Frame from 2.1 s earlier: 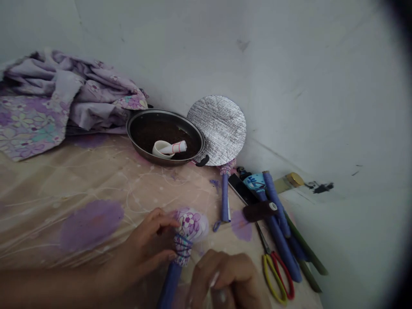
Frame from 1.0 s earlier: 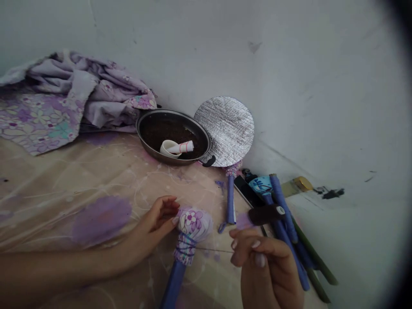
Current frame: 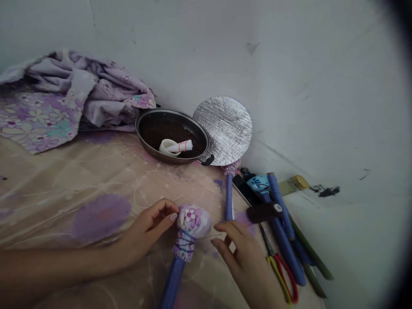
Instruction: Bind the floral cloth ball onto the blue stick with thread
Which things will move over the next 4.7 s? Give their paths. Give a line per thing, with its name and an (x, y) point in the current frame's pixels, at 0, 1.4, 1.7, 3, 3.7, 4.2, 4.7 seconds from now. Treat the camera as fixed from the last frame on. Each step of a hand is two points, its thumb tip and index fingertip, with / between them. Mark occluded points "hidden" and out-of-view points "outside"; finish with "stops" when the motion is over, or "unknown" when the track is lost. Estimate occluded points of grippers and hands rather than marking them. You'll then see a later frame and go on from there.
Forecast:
blue stick with floral cloth ball: (185, 246) (179, 238) (178, 234) (177, 232) (176, 240) (178, 235) (179, 235)
strand of dark thread: (209, 238) (213, 216) (206, 221) (216, 235) (213, 234) (192, 249) (191, 243)
left hand: (179, 213)/(177, 218) (181, 226)/(194, 217) (179, 221)/(190, 212) (177, 221)/(188, 215) (175, 233)/(187, 223) (178, 225)/(187, 216) (179, 226)/(188, 216)
right hand: (214, 240)/(206, 236) (213, 219)/(211, 206) (209, 217)/(192, 219) (250, 255)/(243, 248) (250, 231)/(247, 232) (201, 248)/(189, 255) (201, 248)/(181, 245)

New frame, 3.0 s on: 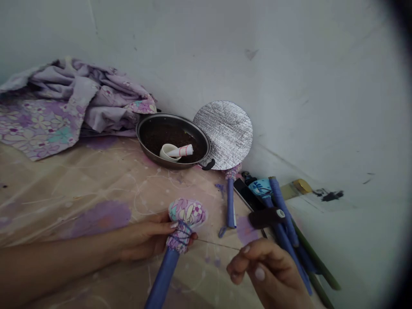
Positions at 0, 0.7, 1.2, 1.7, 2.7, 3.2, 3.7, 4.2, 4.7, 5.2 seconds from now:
blue stick with floral cloth ball: (178, 239) (177, 249) (179, 243) stops
strand of dark thread: (218, 245) (214, 243) (193, 258) (192, 251) stops
left hand: (178, 228)/(189, 221) (175, 241)/(188, 230) (179, 233)/(188, 223) (180, 234)/(189, 222) (181, 235)/(192, 222) (179, 235)/(191, 220) (178, 237)/(192, 219) (180, 235)/(192, 222) (179, 236)/(191, 221) (179, 235)/(192, 225)
right hand: (254, 268)/(246, 259) (253, 241)/(249, 241) (202, 257)/(190, 265) (202, 256)/(182, 253) (202, 257)/(180, 254) (200, 254)/(186, 257) (198, 255)/(187, 258) (196, 251)/(188, 260) stops

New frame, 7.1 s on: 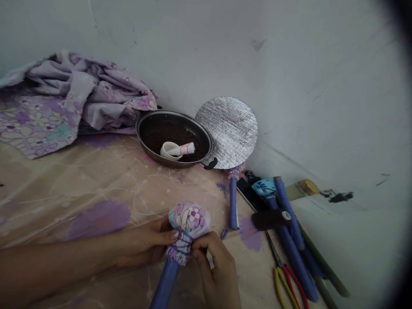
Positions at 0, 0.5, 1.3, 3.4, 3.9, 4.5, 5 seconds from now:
left hand: (183, 237)/(193, 224) (178, 241)/(193, 223) (181, 242)/(194, 223) (180, 251)/(193, 223) (181, 246)/(190, 225) (183, 243)/(193, 223) (182, 246)/(194, 222)

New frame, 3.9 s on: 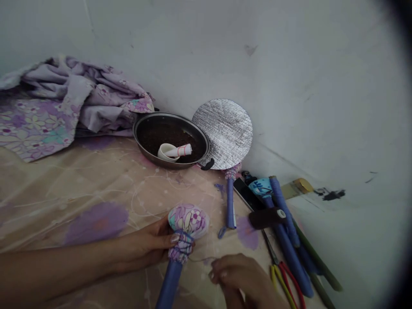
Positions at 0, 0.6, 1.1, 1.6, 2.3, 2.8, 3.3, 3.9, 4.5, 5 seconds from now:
scissors with red and yellow handles: (279, 270) (279, 270) (279, 270) (279, 270) (279, 270) (279, 270) (279, 270) (279, 270) (282, 271) (264, 251)

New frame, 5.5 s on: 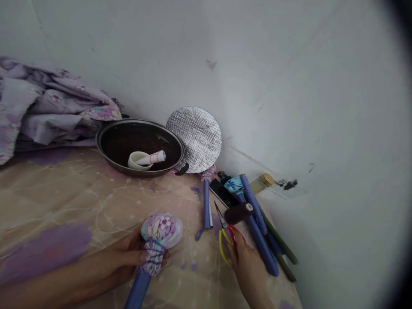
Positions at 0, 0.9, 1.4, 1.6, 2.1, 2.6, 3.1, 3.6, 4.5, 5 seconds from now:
blue stick with floral cloth ball: (153, 258) (154, 259) (152, 262) stops
strand of dark thread: hidden (175, 266) (166, 264) (166, 264) (166, 266) (165, 266) (165, 266) (164, 266) (164, 266) (169, 268)
right hand: (231, 240)/(228, 232) (186, 260)/(178, 271) (175, 263)/(162, 271) (175, 265)/(159, 271) (172, 267)/(159, 274) (174, 263)/(159, 275) (169, 270)/(157, 276) (173, 263)/(160, 277) (170, 266)/(159, 278) (179, 266)/(166, 276)

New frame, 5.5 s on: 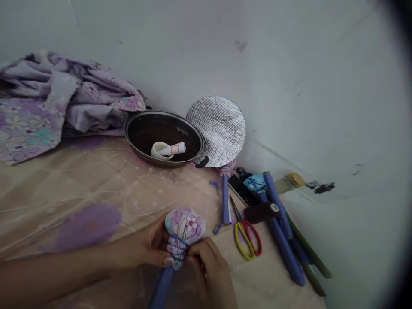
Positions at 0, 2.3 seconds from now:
strand of dark thread: (187, 256) (195, 263)
left hand: (167, 269)/(188, 222) (170, 260)/(187, 216)
right hand: (197, 255)/(185, 263) (215, 258)/(202, 270)

